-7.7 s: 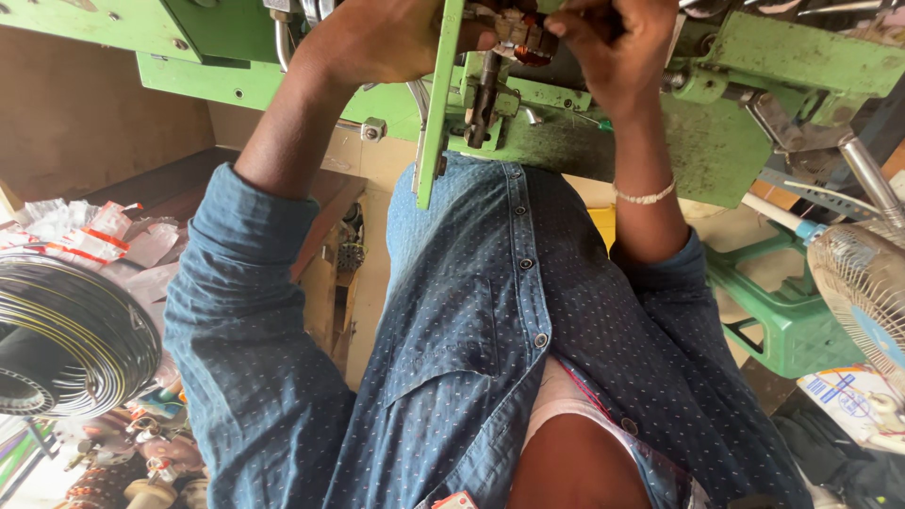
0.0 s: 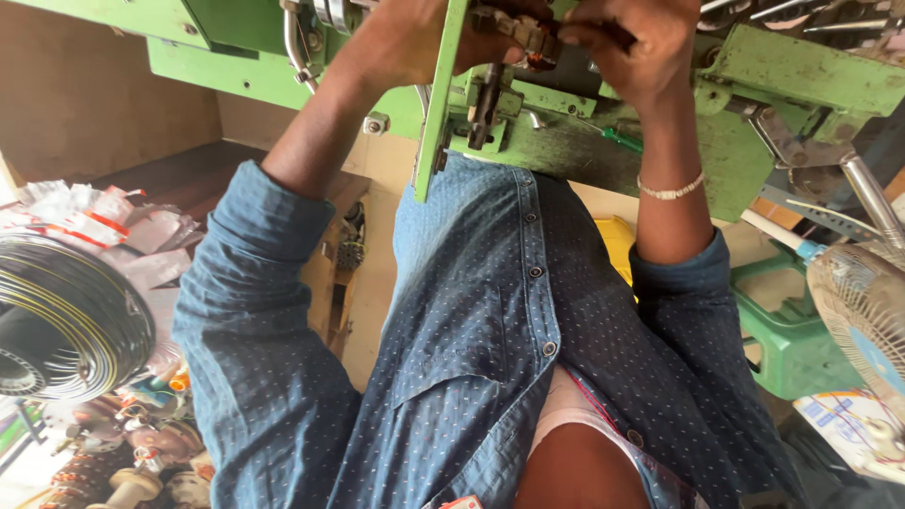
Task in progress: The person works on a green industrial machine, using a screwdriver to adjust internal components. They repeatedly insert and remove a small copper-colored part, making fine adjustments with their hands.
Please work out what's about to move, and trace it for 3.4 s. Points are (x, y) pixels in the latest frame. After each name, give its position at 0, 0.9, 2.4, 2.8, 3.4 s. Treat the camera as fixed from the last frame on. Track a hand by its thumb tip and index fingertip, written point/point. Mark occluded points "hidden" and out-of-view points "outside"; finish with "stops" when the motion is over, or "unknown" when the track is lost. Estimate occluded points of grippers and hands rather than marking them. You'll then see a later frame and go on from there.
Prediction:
left hand: (516, 59)/(523, 10) (506, 45)/(500, 24) unknown
right hand: (568, 18)/(580, 18) (536, 61)/(542, 65) (537, 73)/(537, 79) (545, 68)/(545, 78) (546, 70)/(550, 85)

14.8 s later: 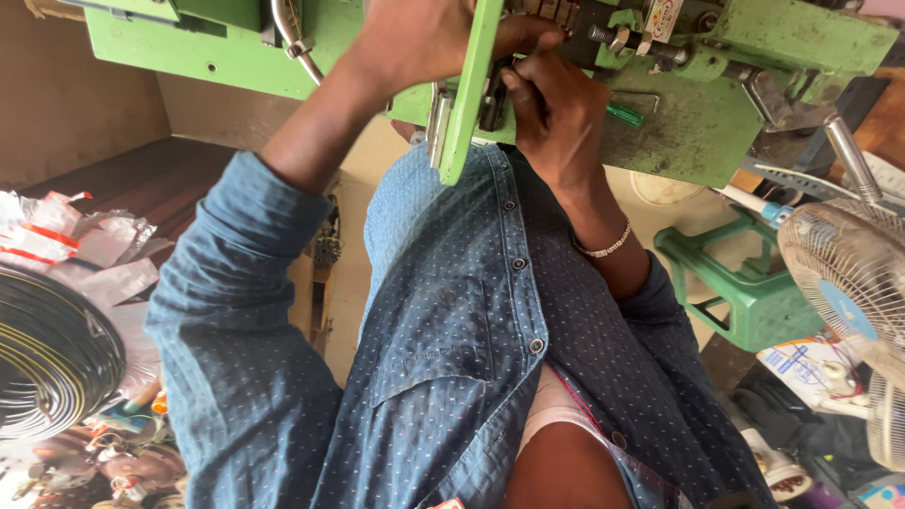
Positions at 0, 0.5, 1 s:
left hand: (533, 54)/(508, 11) outside unknown
right hand: (511, 71)/(521, 91) (502, 70)/(512, 85) (467, 78)/(490, 92)

